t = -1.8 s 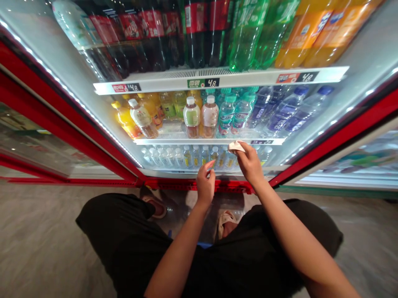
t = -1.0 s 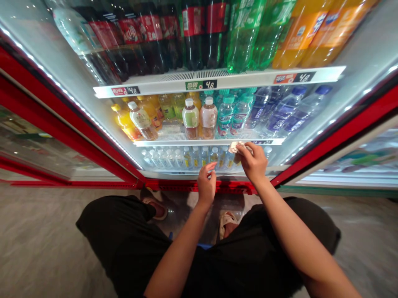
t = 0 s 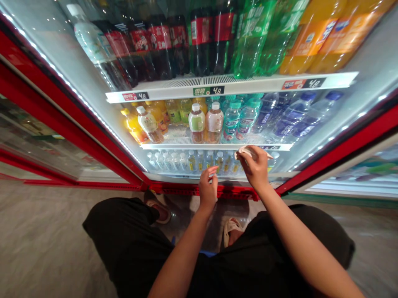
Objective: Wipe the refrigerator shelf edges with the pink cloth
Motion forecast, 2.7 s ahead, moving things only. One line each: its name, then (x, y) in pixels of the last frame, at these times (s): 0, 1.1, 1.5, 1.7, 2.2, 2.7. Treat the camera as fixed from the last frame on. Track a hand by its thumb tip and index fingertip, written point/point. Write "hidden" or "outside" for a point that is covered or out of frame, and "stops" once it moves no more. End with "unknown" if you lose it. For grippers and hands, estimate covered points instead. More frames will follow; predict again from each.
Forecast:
pale pink cloth: (244, 153) (242, 154) (253, 155) (260, 155) (255, 158) (269, 153)
left hand: (214, 176)/(217, 168) (217, 177)/(220, 168) (222, 178)/(225, 168) (223, 179)/(225, 169) (225, 180)/(228, 171) (233, 178)/(237, 168)
right hand: (239, 158)/(238, 153) (241, 160)/(236, 153) (257, 160)/(252, 149) (260, 161)/(255, 153) (258, 163)/(253, 155) (266, 157)/(267, 151)

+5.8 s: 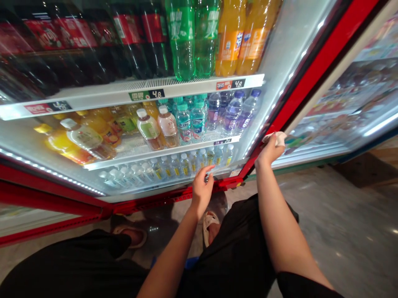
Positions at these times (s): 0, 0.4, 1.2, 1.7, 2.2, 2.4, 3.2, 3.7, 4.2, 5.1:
pale pink cloth: hidden (271, 146) (265, 142) (257, 145) (249, 148) (242, 150) (233, 151) (227, 153) (220, 156) (217, 155)
left hand: (210, 175)/(215, 166) (211, 177)/(216, 169) (211, 181)/(216, 174) (210, 182)/(215, 176) (208, 183)/(213, 177) (208, 183)/(212, 177) (201, 182)/(205, 174) (199, 181)/(203, 174) (199, 181)/(202, 174) (195, 182)/(197, 174)

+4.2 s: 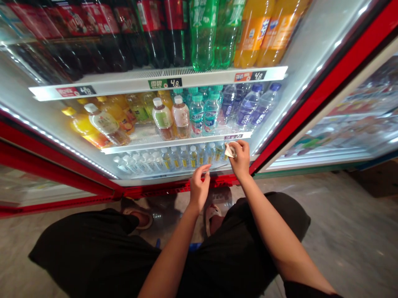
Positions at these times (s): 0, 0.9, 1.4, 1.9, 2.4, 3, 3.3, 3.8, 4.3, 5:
pale pink cloth: (230, 151) (226, 150) (221, 150) (219, 150) (213, 151) (207, 152) (209, 151) (212, 150) (217, 149) (216, 149)
left hand: (207, 173)/(211, 166) (203, 173)/(206, 166) (202, 172)/(205, 166) (190, 171)/(193, 164) (181, 176)/(184, 169) (176, 178)/(179, 172) (177, 179)/(180, 173) (179, 179)/(182, 173) (181, 179)/(183, 174) (182, 181)/(181, 169)
right hand: (229, 151)/(228, 146) (228, 151)/(225, 144) (225, 152)/(220, 144) (223, 156)/(218, 144) unknown

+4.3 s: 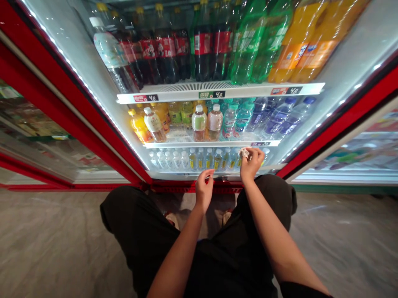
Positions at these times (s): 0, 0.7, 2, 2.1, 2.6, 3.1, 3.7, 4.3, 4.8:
pale pink cloth: (245, 153) (244, 153) (232, 153) (238, 152) (234, 152) (225, 155) (225, 153) (228, 155) (224, 152)
left hand: (211, 175)/(213, 171) (211, 177)/(212, 166) (209, 179)/(211, 171) (209, 179)/(210, 171) (204, 178)/(206, 170) (203, 178)/(206, 171) (221, 165)/(228, 155) (223, 158)/(228, 155) (217, 156)/(222, 152)
right hand: (242, 155)/(242, 150) (242, 154)/(244, 150) (232, 155)/(233, 149) (235, 154)/(237, 148) (230, 155)/(233, 147) (228, 157)/(226, 151) (228, 156)/(226, 148) (242, 155)/(238, 150) (238, 154)/(234, 152)

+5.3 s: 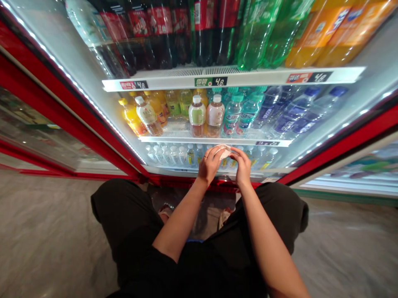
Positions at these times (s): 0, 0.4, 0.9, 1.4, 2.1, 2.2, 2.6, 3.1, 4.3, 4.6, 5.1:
pale pink cloth: (225, 152) (220, 154) (216, 149) (203, 150) (195, 149) (194, 150) (190, 151) (187, 153) (173, 152) (166, 151) (163, 151)
left hand: (220, 157)/(224, 150) (214, 156)/(219, 152) (212, 152)/(216, 148) (201, 152)/(205, 148) (195, 151)/(197, 149) (194, 151)/(196, 150) (188, 151)/(189, 150) (184, 153)/(186, 151) (170, 152)/(171, 150) (165, 150)/(166, 148) (159, 151)/(163, 151)
right hand: (234, 154)/(230, 149) (235, 154)/(230, 151) (228, 156)/(222, 154) (226, 157)/(219, 155) (215, 161)/(207, 151) (213, 162)/(205, 151) (207, 164)/(199, 149) (205, 164)/(199, 149) (192, 167)/(182, 154) (188, 167)/(178, 151) (178, 163)/(166, 148)

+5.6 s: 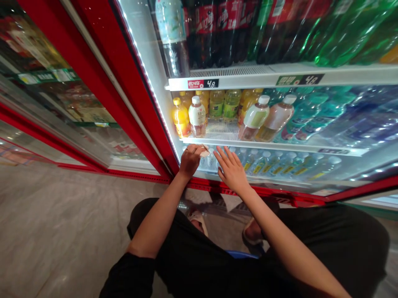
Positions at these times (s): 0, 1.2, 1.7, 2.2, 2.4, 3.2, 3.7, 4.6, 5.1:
pale pink cloth: (203, 151) (177, 150) (168, 148) (168, 148) (165, 150) (180, 152) (186, 154) (204, 158) (204, 158)
left hand: (199, 150)/(203, 149) (175, 149)/(176, 144) (166, 150)/(164, 145) (166, 150)/(163, 145) (165, 151)/(161, 145) (181, 153)/(178, 150) (188, 155)/(185, 152) (204, 159)/(202, 156) (204, 158)/(202, 157)
right hand: (220, 166)/(215, 150) (207, 167)/(198, 151) (205, 167)/(196, 151) (205, 169)/(196, 153) (207, 170)/(199, 153) (209, 173)/(201, 157) (213, 175)/(209, 158) (220, 179)/(218, 161) (222, 180)/(221, 162)

